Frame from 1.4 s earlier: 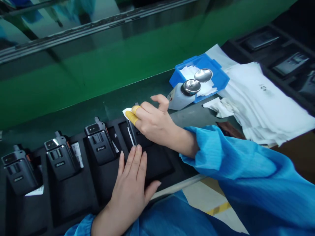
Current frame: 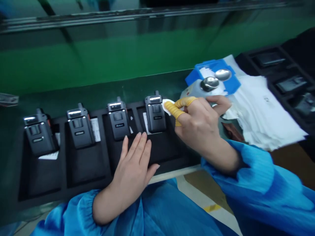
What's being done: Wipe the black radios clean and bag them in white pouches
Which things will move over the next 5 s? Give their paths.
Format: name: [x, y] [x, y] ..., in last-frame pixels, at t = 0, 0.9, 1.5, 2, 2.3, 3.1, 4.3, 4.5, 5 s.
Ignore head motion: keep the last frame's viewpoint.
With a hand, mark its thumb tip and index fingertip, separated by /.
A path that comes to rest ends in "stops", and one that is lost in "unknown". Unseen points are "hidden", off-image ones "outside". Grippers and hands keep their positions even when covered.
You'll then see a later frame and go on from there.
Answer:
small white cleaning wipe: [167, 105] [120, 103] [121, 103] [116, 125] [126, 124] [72, 112] [90, 107] [71, 115] [87, 108]
left hand: [155, 161]/[150, 141] [125, 154]/[127, 141] [125, 154]/[127, 141] [126, 155]/[126, 140] [126, 155]/[126, 140] [92, 160]/[90, 146] stops
right hand: [178, 112]/[170, 117] [126, 107]/[128, 115] [130, 107]/[131, 116] [124, 129]/[126, 135] [135, 127]/[137, 136] [77, 113]/[85, 118] [93, 109]/[98, 117] [77, 114]/[84, 119] [90, 108]/[96, 113]

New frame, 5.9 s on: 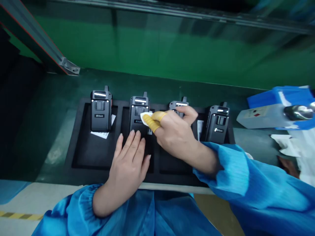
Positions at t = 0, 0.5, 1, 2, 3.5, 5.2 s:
small white cleaning wipe: [145, 117] [151, 120] [94, 91] [88, 91] [96, 115] [268, 166]
left hand: [147, 153]/[146, 139] [147, 154]/[145, 139] [109, 142]/[105, 128] [110, 141]/[106, 128] [109, 143]/[106, 128] [82, 127]/[73, 133]
right hand: [154, 122]/[149, 125] [160, 123]/[158, 128] [107, 91]/[110, 97] [100, 94]/[108, 103] [107, 118]/[112, 124] [240, 156]/[245, 143]

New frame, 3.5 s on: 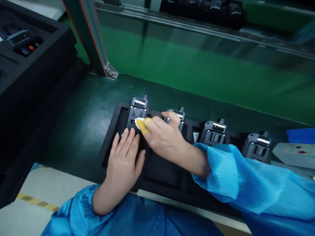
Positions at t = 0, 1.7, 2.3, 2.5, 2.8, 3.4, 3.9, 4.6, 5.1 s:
black radio: [136, 115] [136, 115] [136, 115] [136, 115] [136, 115] [136, 115] [136, 115] [144, 112] [136, 112]
black radio: [257, 148] [257, 148] [257, 148] [257, 148] [257, 148] [257, 148] [257, 148] [257, 143] [246, 142]
black foam tray: [183, 167] [188, 163] [189, 162] [189, 162] [189, 161] [186, 162] stops
small white cleaning wipe: [139, 122] [314, 214] stops
left hand: [141, 150]/[141, 135] [121, 130]/[110, 133] [121, 129]/[109, 131] [120, 129]/[107, 128] [119, 128]/[107, 127] [122, 129]/[106, 124] [145, 134]/[125, 111] [131, 118]/[143, 117] [124, 127]/[125, 116]
right hand: [147, 127]/[145, 131] [283, 195]/[289, 182] [280, 193]/[284, 179] [278, 193]/[284, 179] [279, 193]/[283, 178] [271, 185]/[275, 172] [233, 165]/[280, 159] [280, 161]/[262, 153] [258, 166]/[263, 152]

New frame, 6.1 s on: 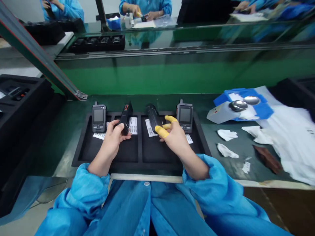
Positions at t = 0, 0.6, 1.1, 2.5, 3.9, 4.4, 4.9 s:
small white cleaning wipe: [227, 151] [227, 151] [227, 151] [180, 112] [185, 133] [182, 120] [182, 118]
left hand: [124, 122]/[120, 120] [121, 128]/[125, 124] [125, 133]/[120, 124] [200, 160]/[189, 140] [200, 158]/[191, 141] [198, 158]/[190, 142] [188, 155]/[184, 144]
right hand: [153, 126]/[162, 117] [159, 126]/[156, 121] [157, 132]/[160, 122] [187, 117]/[181, 120] [201, 133]/[191, 138] [191, 121]/[182, 124] [193, 123]/[182, 123]

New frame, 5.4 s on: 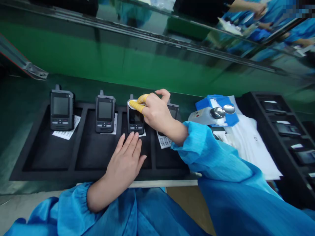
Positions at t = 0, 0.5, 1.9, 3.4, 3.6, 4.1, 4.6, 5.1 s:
small white cleaning wipe: [131, 104] [135, 107] [133, 106] [105, 106] [101, 121] [97, 109] [108, 119] [104, 101]
left hand: [143, 153]/[142, 140] [143, 153]/[141, 139] [142, 152]/[141, 140] [109, 146]/[109, 135] [109, 147]/[109, 134] [109, 147]/[109, 135] [108, 146]/[109, 135] [107, 148]/[108, 138]
right hand: [141, 105]/[132, 107] [143, 110]/[135, 112] [140, 107]/[135, 110] [110, 111]/[107, 112] [106, 122]/[102, 121] [102, 115]/[104, 116] [115, 122]/[110, 122] [112, 103]/[108, 106]

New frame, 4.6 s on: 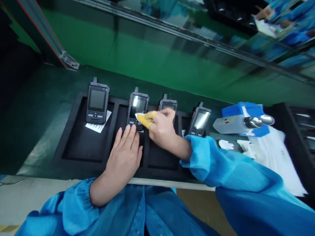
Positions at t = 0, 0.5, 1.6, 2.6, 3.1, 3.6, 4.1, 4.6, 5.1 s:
small white cleaning wipe: [139, 116] [136, 98] [90, 102] [100, 116] [207, 115] [251, 147] [248, 154] [228, 124] [195, 132]
left hand: [140, 145]/[139, 133] [139, 146]/[138, 136] [102, 138]/[103, 126] [102, 139]/[103, 127] [99, 140]/[103, 127] [151, 156]/[163, 150] [155, 158]/[169, 152] [155, 156]/[162, 151] [157, 156]/[162, 151]
right hand: [147, 121]/[139, 120] [146, 101]/[138, 103] [97, 101]/[97, 106] [109, 122]/[104, 124] [220, 123]/[206, 122] [256, 156]/[246, 151] [253, 157]/[243, 151] [236, 134]/[222, 127] [208, 135]/[194, 134]

